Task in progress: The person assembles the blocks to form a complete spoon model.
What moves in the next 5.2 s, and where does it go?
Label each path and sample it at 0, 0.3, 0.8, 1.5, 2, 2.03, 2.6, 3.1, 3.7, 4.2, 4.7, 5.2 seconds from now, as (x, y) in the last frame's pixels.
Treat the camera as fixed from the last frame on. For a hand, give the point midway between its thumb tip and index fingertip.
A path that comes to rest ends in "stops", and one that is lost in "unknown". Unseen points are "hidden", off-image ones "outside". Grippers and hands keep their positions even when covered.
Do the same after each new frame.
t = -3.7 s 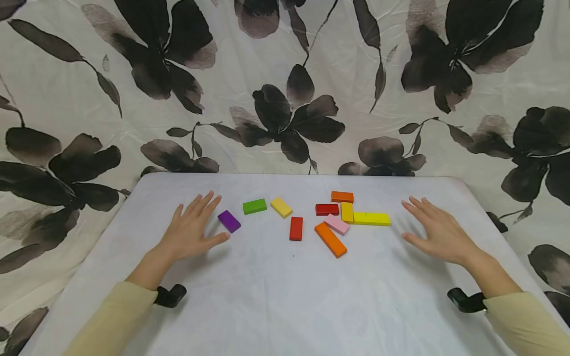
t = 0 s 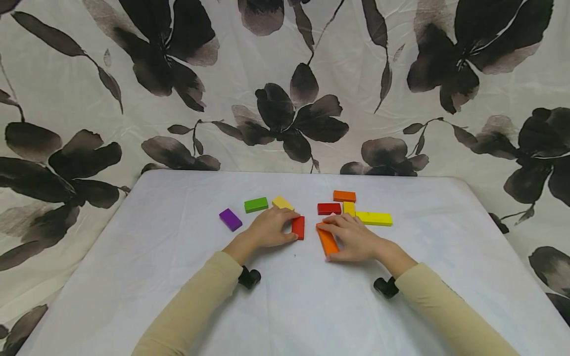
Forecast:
long orange block: (328, 240) (327, 242) (326, 244) (319, 257) (315, 263) stops
right hand: (309, 241) (308, 242) (306, 244) (300, 254) (296, 262) stops

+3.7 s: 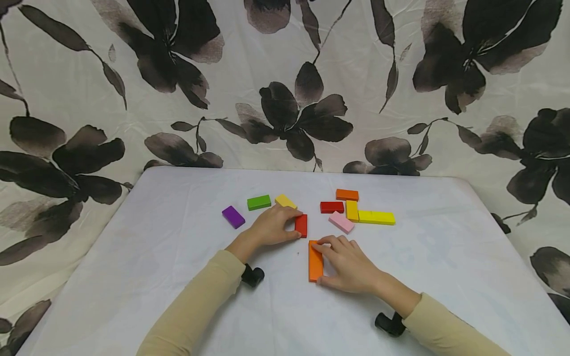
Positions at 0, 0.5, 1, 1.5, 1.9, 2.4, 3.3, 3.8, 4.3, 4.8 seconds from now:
red block: (301, 226) (301, 226) (301, 225) (300, 225) (299, 223) (298, 224) (308, 225) (313, 232) stops

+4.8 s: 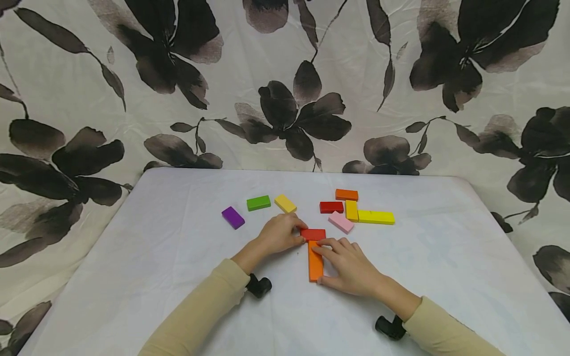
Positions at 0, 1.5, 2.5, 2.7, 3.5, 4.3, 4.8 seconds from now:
pink block: (341, 222) (341, 222) (340, 223) (340, 222) (340, 223) (339, 239) (337, 256)
right hand: (302, 263) (324, 228) (328, 224) (327, 224) (328, 224) (328, 242) (327, 259)

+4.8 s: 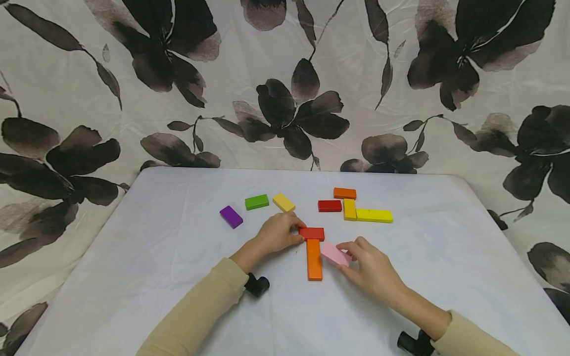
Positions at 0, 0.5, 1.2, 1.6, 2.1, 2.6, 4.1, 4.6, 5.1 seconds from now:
pink block: (336, 254) (333, 273) (329, 291) (329, 292) (327, 294) (325, 299) (317, 301) (317, 297) (317, 296)
right hand: (325, 258) (324, 275) (319, 292) (318, 294) (319, 291) (314, 299) (306, 303) (304, 298) (304, 297)

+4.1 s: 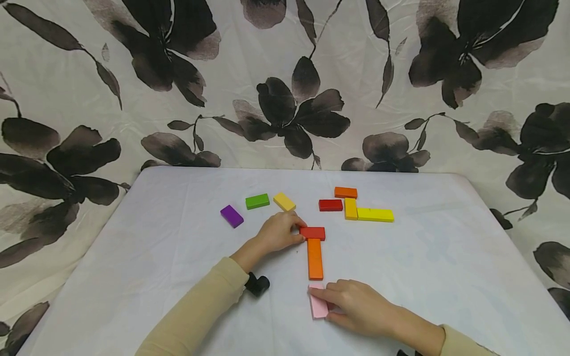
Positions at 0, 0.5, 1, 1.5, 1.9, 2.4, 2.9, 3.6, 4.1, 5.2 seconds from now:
left hand: (293, 232) (293, 232) (293, 232) (293, 232) (293, 232) (293, 232) (290, 233) (300, 250) (305, 257) (304, 260)
right hand: (306, 303) (304, 297) (305, 296) (304, 296) (308, 288) (314, 266) (322, 244) (332, 224) (336, 214) (338, 207)

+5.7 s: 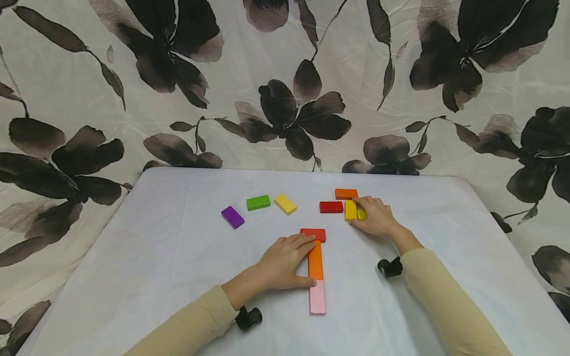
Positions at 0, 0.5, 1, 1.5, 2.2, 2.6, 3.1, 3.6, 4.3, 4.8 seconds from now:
short golden yellow block: (351, 210) (349, 209) (349, 213) (346, 223) (345, 241) (346, 253) (341, 274) (332, 298) (323, 323) (321, 326)
right hand: (338, 209) (336, 208) (337, 213) (333, 223) (332, 241) (332, 255) (325, 273) (318, 298) (306, 320) (303, 324)

